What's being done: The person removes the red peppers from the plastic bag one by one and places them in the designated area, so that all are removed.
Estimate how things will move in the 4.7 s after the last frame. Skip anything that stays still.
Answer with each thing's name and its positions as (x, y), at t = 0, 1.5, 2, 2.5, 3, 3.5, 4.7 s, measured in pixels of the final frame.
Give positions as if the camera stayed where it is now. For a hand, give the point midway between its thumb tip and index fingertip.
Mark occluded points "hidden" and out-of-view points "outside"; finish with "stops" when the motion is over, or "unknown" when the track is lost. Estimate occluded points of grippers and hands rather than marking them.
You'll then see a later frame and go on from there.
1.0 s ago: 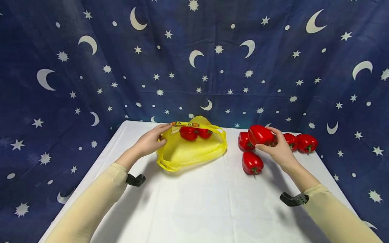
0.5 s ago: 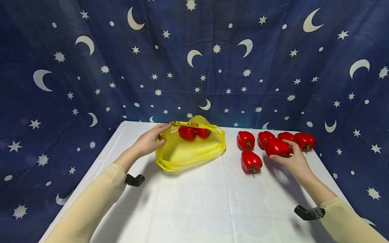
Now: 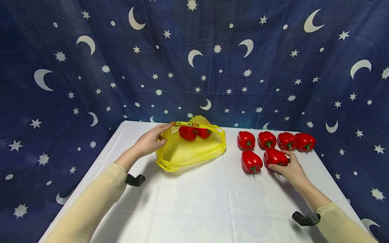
left hand: (170, 133) (170, 133) (170, 132) (171, 133) (171, 132) (171, 131) (182, 125)
right hand: (280, 159) (281, 160) (282, 141) (237, 140) (206, 140) (196, 133) (192, 131)

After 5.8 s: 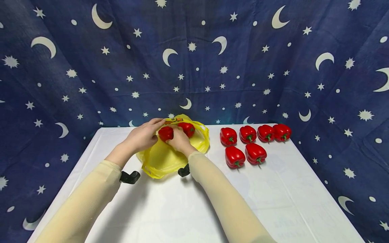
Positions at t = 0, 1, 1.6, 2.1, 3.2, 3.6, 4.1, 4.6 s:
red bell pepper: (166, 134) (168, 140) (168, 140) (168, 141) (198, 131) (224, 127) (255, 130) (273, 138)
right hand: (168, 133) (170, 138) (169, 139) (170, 140) (202, 131) (228, 127) (259, 129) (279, 138)

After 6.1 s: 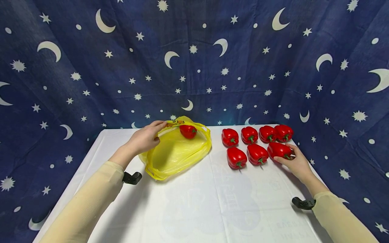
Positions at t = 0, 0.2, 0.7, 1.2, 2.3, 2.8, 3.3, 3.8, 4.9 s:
red bell pepper: (188, 132) (188, 132) (188, 132) (188, 132) (188, 132) (188, 131) (187, 130) (184, 130) (180, 134)
right hand: (284, 151) (284, 151) (287, 150) (286, 138) (194, 138) (190, 132) (191, 131) (187, 131) (182, 133)

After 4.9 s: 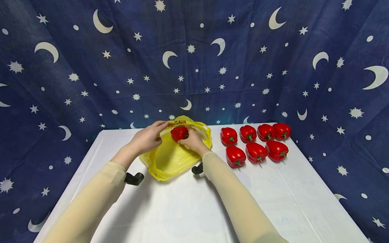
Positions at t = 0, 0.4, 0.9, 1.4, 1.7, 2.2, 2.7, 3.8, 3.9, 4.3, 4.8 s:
red bell pepper: (179, 134) (179, 134) (178, 138) (185, 139) (201, 135) (246, 126) (282, 128) (295, 146) (295, 146) (295, 146) hidden
right hand: (181, 132) (181, 133) (180, 137) (189, 138) (206, 134) (251, 125) (288, 127) (302, 145) stops

